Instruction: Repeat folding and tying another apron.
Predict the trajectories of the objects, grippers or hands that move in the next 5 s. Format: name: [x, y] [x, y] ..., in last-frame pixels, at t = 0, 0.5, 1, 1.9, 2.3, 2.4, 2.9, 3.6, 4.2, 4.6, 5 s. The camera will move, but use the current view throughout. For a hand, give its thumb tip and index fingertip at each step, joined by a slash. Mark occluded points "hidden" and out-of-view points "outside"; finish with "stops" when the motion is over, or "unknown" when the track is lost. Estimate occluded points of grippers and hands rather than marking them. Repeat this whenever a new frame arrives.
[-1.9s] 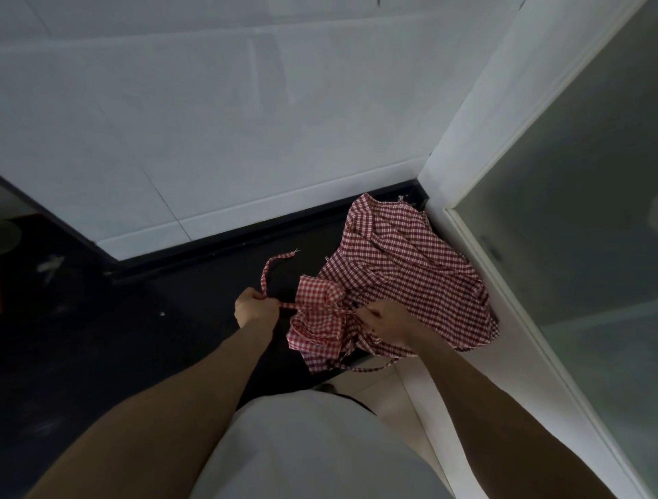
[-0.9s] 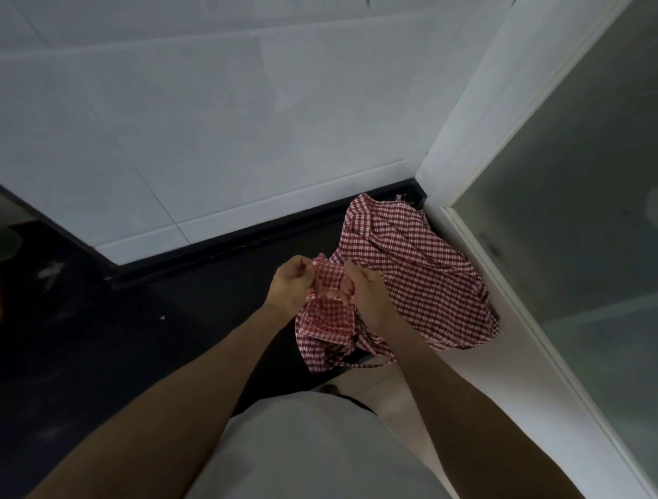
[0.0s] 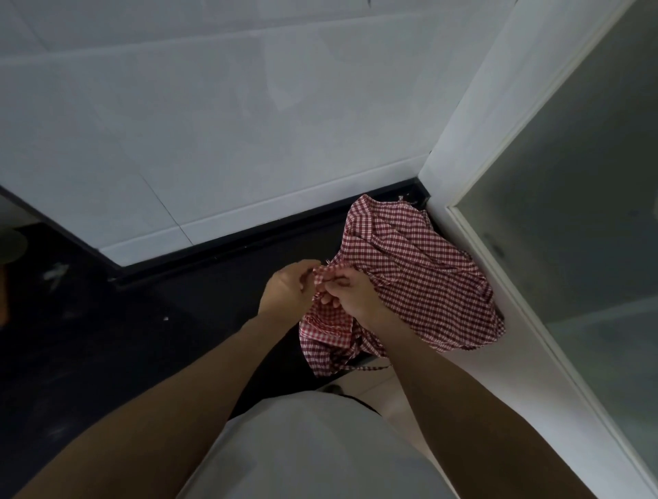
rolled bright red gingham apron: [327, 314] [324, 309] [325, 315] [333, 319] [331, 321] [331, 321] [331, 324] [329, 324] [329, 324] [318, 326] [320, 323]
left hand: [313, 276]/[318, 260] [237, 268]/[226, 272] [313, 290]/[307, 287] [334, 275]/[338, 295] [327, 288]/[331, 295] [329, 288]/[332, 295] [339, 305]/[344, 300] [333, 283]/[334, 291] [331, 296]/[329, 300] [321, 283]/[318, 285] [322, 298]/[317, 289]
right hand: [328, 285]/[323, 281] [326, 285]/[322, 282] [327, 283]/[321, 282] [343, 278]/[336, 281] [347, 291]/[347, 287] [352, 302]/[355, 305] [342, 287]/[340, 286] [337, 298]/[341, 298] [332, 285]/[333, 285] [328, 306]/[324, 293] [322, 301]/[327, 300]

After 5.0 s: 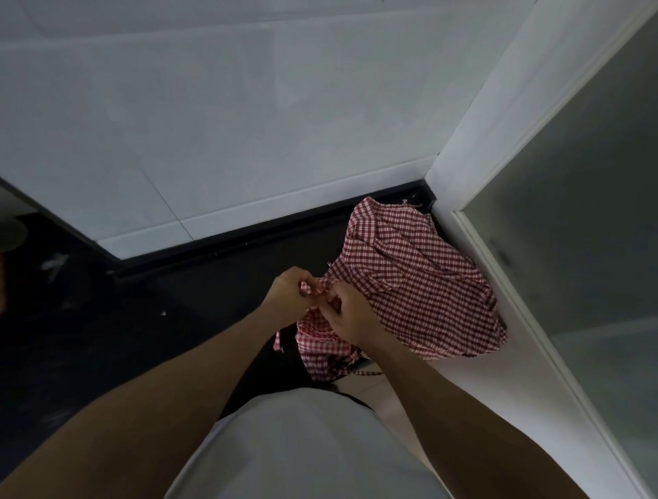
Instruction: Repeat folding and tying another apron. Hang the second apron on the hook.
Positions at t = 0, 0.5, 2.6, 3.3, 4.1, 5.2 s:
rolled bright red gingham apron: [319, 325] [321, 320] [307, 275] [306, 264] [370, 240] outside
left hand: [322, 299]/[317, 290] [323, 285]/[313, 285] [282, 244]/[270, 245] [280, 232]/[279, 232] [386, 205]/[383, 206] unknown
right hand: [322, 303]/[326, 302] [325, 300]/[333, 285] [321, 261]/[310, 266] [327, 237]/[332, 272] [380, 197]/[381, 203] unknown

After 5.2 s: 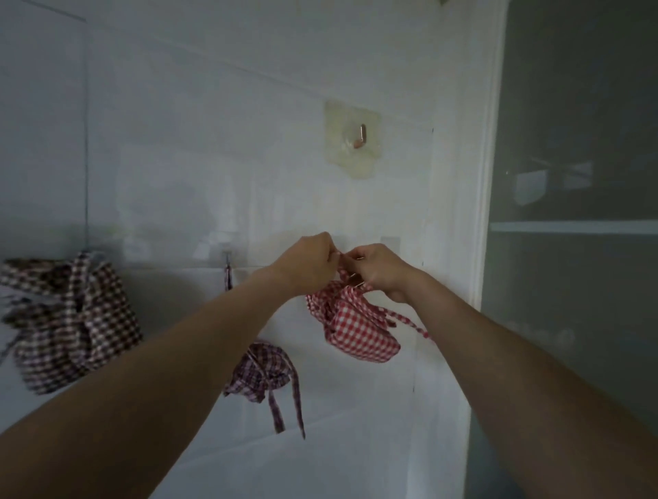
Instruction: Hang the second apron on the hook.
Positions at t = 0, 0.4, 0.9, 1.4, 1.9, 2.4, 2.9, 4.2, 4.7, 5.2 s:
rolled bright red gingham apron: [352, 324] [341, 313] [353, 308] [346, 328] [338, 330] stops
left hand: [334, 250]/[328, 260] [321, 269]/[309, 259] [329, 252]/[320, 250] [333, 254]/[314, 267] [412, 405]/[409, 422] outside outside [351, 461]/[357, 434] [271, 496]/outside [359, 494]/outside
right hand: [335, 255]/[336, 268] [329, 272]/[330, 273] [349, 265]/[348, 275] [344, 274]/[343, 283] [421, 402]/[415, 405] outside outside outside outside outside

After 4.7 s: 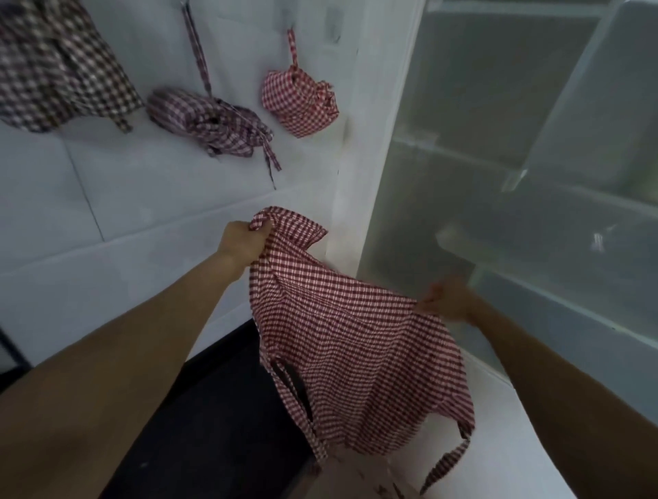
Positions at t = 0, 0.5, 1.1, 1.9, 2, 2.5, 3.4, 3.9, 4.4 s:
dark red plaid apron with bunny patch: [355, 350] [369, 321] [422, 303] [438, 295] [421, 310] [413, 351] [380, 382] [375, 386] [407, 399]
left hand: [273, 219]/[271, 238] [340, 199]/[353, 221] [358, 173]/[359, 183] [380, 161]/[367, 190] [384, 188]/[345, 207] [439, 239]/[409, 246] [371, 279]/[347, 281] unknown
right hand: [414, 308]/[423, 309] [351, 300]/[356, 301] [433, 292]/[418, 282] [534, 234]/[524, 225] [522, 220]/[515, 212] [411, 250]/[408, 241] [497, 218]/[510, 218] [534, 235]/[534, 208] [502, 198]/[491, 204]

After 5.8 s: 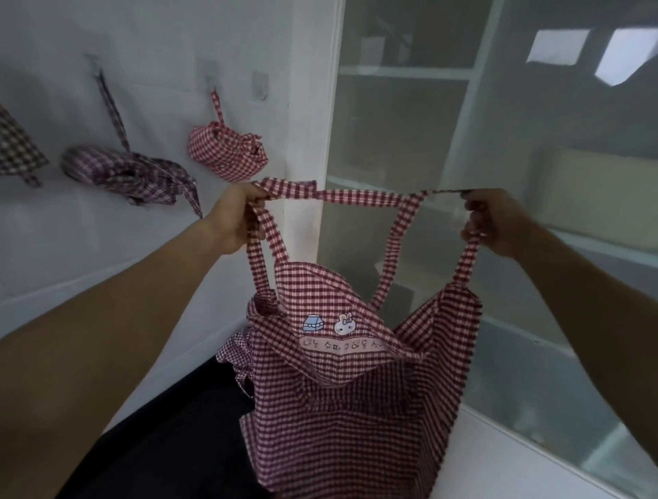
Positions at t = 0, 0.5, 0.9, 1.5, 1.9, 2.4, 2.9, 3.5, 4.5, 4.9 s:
dark red plaid apron with bunny patch: [355, 391] [320, 400] [306, 401] [300, 404] [295, 417] [316, 404] [335, 387] [329, 383] [335, 385] [381, 383]
left hand: [266, 200]/[262, 204] [303, 168]/[323, 225] [303, 178]/[324, 225] [279, 189]/[315, 236] [253, 213]/[263, 236] [279, 215]/[291, 235] [323, 237]/[327, 197] [308, 252]/[287, 187] [336, 221]/[304, 180] [325, 304]/[328, 311]
right hand: [461, 201]/[468, 206] [432, 199]/[431, 240] [325, 299]/[332, 311] [325, 281]/[323, 289] [370, 237]/[370, 248] [389, 221]/[382, 230] [384, 220]/[381, 228] [385, 236]/[394, 178] [370, 312]/[365, 307] [402, 268]/[396, 276]

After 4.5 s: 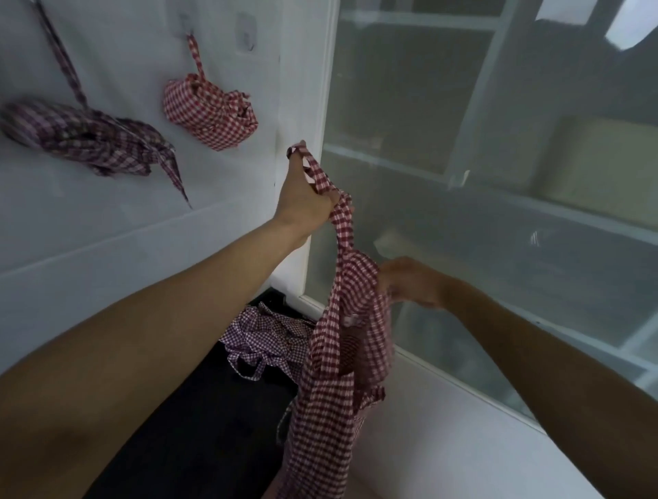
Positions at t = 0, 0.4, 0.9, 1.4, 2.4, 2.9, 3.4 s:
dark red plaid apron with bunny patch: [337, 376] [386, 372] [371, 354] [331, 377] [422, 362] [288, 389] [304, 344]
left hand: [338, 197]/[302, 148] [326, 290]/[328, 295] [359, 364]/[352, 367] [302, 267]/[290, 285] [409, 337]/[399, 332] [304, 318]/[289, 319] [236, 290]/[213, 288]
right hand: [375, 297]/[368, 292] [410, 250]/[403, 258] [386, 230]/[385, 237] [460, 302]/[456, 289] [451, 219]/[446, 215] [441, 252]/[437, 253] [387, 188]/[381, 186]

